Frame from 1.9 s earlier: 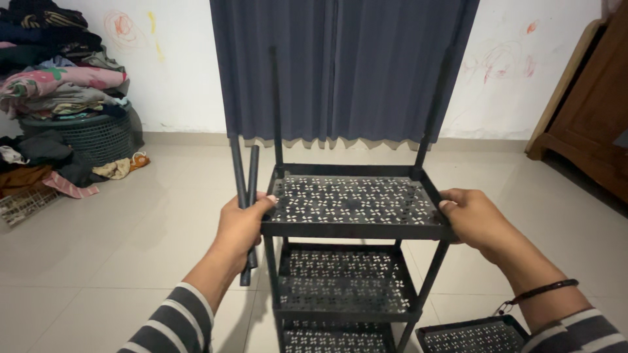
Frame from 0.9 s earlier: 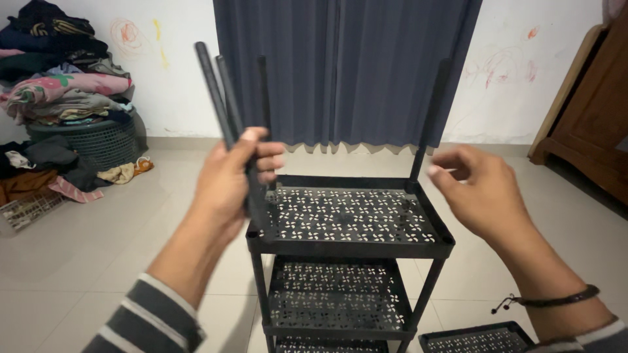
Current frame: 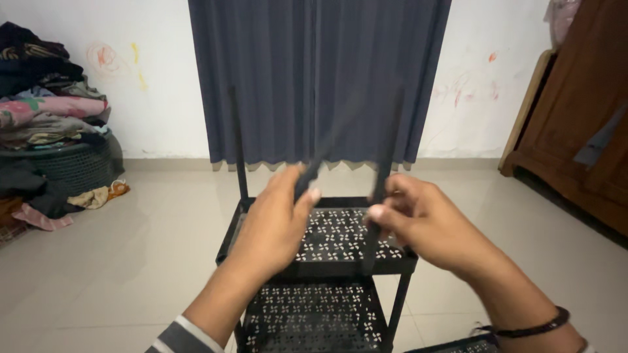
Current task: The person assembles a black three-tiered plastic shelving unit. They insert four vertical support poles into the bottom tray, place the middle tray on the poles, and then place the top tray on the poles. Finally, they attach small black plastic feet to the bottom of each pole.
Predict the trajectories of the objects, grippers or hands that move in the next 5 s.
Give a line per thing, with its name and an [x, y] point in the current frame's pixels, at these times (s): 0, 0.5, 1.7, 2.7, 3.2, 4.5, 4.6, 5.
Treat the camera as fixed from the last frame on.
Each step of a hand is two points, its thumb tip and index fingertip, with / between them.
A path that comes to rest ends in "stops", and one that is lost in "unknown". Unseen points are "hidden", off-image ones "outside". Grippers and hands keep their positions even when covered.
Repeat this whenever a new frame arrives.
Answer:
black plastic pole: [384, 178] [439, 176] [424, 178] [435, 188] [432, 187] [409, 183] stops
black plastic pole: [316, 163] [319, 235] [318, 244] [323, 255] [320, 256] [248, 166] [246, 167] [270, 162]
left hand: [320, 184]/[309, 167] [323, 239]/[306, 241] [318, 236]/[305, 246] [328, 249]/[306, 252] [328, 248]/[303, 248] [247, 159]/[256, 176] [244, 164]/[257, 179] [246, 242]/[258, 205]
right hand: [370, 208]/[373, 209] [419, 201]/[420, 196] [406, 209]/[400, 213] [425, 154]/[438, 188] [415, 163]/[432, 193] [265, 207]/[278, 183] [255, 213]/[267, 206] [248, 215]/[250, 210]

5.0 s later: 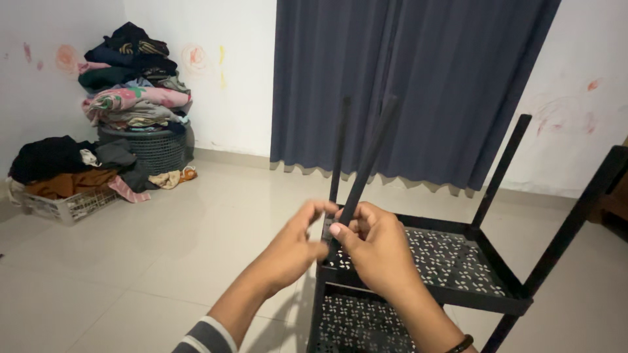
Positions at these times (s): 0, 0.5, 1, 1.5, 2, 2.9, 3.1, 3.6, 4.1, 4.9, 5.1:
black plastic pole: [362, 178] [341, 187] [326, 186] [327, 204] [331, 203] [323, 199] [322, 199] [324, 196] stops
left hand: [324, 252]/[338, 217] [334, 281]/[345, 250] [331, 279]/[338, 256] [334, 287]/[337, 247] [338, 287]/[342, 248] [331, 282]/[338, 247] [334, 280]/[335, 264] [335, 278]/[341, 251] [332, 271]/[329, 260] [374, 98]/[365, 102] [570, 190]/[560, 170]
right hand: [334, 227]/[335, 222] [319, 236]/[319, 233] [312, 244]/[310, 240] [312, 124]/[321, 122] [318, 115]/[340, 133] [297, 127]/[323, 137] [301, 134]/[338, 140] [296, 150]/[331, 159] [325, 160]/[328, 149] outside/[599, 151] outside

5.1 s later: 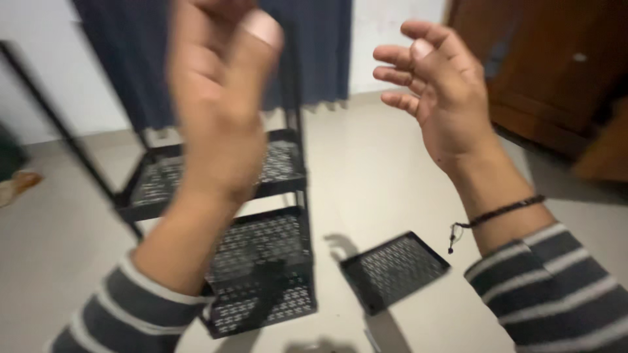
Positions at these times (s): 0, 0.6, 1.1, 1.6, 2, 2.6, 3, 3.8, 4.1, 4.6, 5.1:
black perforated plastic tray: [394, 272] [394, 272] [394, 272] [414, 281] [436, 241] [480, 97] outside outside outside outside outside
left hand: [260, 42]/[258, 24] [388, 172]/[369, 158] [357, 274]/[346, 293] [381, 295]/[376, 310] [396, 255]/[386, 243] [425, 104]/[368, 78] outside outside outside outside outside
right hand: [419, 50]/[405, 30] [477, 164]/[471, 163] [455, 255]/[465, 261] [462, 293]/[469, 290] [489, 265]/[484, 260] [550, 119]/[537, 113] outside outside outside outside outside/[361, 2]

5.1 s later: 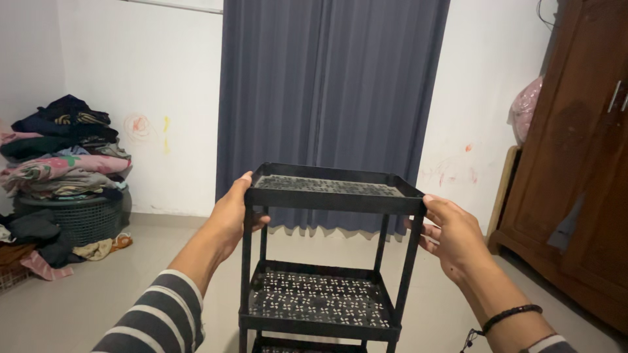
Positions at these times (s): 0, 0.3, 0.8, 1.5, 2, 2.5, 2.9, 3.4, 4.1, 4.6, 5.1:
black tiered shelving unit: [320, 309] [320, 309] [320, 309] [320, 309] [320, 309] [321, 314] [322, 314] [319, 307] [325, 297] [328, 302] [332, 305]
left hand: [245, 179]/[259, 177] [244, 183]/[258, 178] [242, 183]/[260, 182] [246, 176]/[258, 196] [247, 176]/[254, 218] [246, 183]/[243, 220] [244, 184]/[242, 219] [240, 178]/[245, 208] [262, 179]/[257, 189] [371, 263]/[322, 193] [375, 277]/[324, 195]
right hand: [429, 201]/[417, 199] [426, 202]/[416, 208] [429, 203]/[419, 204] [425, 197]/[407, 220] [430, 190]/[422, 234] [427, 198]/[425, 232] [427, 200]/[421, 226] [427, 196]/[398, 226] [450, 203]/[419, 226] [410, 253]/[422, 234] [398, 260]/[411, 239]

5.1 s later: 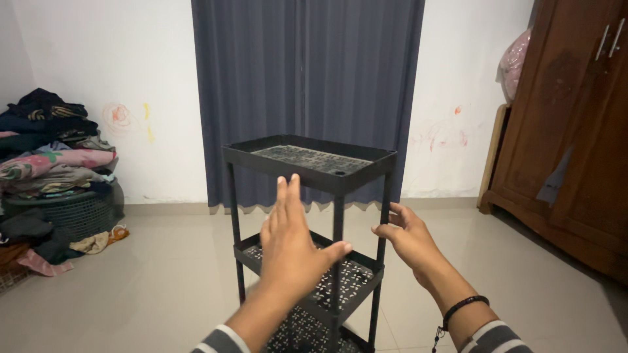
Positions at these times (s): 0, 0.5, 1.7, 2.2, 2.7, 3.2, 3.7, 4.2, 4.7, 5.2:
black perforated plastic tray: [310, 162] [297, 162] [273, 158] [279, 162] [281, 166] [278, 172] [280, 172] [281, 175] [282, 175] [279, 164]
black tiered shelving unit: [308, 278] [298, 280] [280, 277] [281, 283] [279, 287] [278, 290] [281, 291] [280, 293] [282, 295] [283, 288]
left hand: [349, 248]/[293, 171] [259, 241]/[226, 184] [224, 223]/[223, 203] [207, 221]/[209, 188] [168, 170]/[208, 193] [180, 164]/[195, 191] [180, 169]/[193, 197] [179, 168]/[200, 196] [179, 168]/[198, 194] [166, 175]/[174, 190]
right hand: [376, 228]/[390, 206] [348, 252]/[350, 229] [387, 228]/[383, 226] [385, 189]/[373, 198] [379, 146]/[362, 189] [371, 158]/[370, 197] [374, 165]/[370, 190] [375, 166]/[372, 195] [377, 167]/[373, 195] [401, 166]/[372, 185]

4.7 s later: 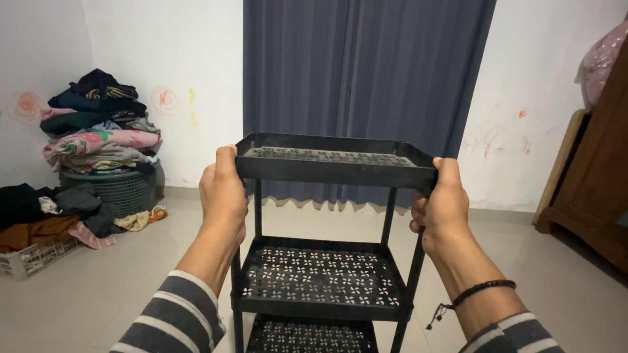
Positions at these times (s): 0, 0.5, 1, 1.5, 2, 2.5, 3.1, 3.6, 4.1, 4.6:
small black plastic feet: hidden hidden outside outside outside outside outside [344, 330] [330, 219] [310, 238]
left hand: [227, 146]/[243, 174] [213, 152]/[220, 169] [244, 290]/[247, 290] outside outside outside outside [342, 307]/[344, 296] [307, 203]/[314, 197] [278, 226]/[300, 208]
right hand: [441, 158]/[434, 189] [469, 159]/[428, 179] [470, 276]/[459, 285] outside outside outside outside [347, 329]/[347, 310] [342, 223]/[349, 212] [341, 236]/[330, 222]

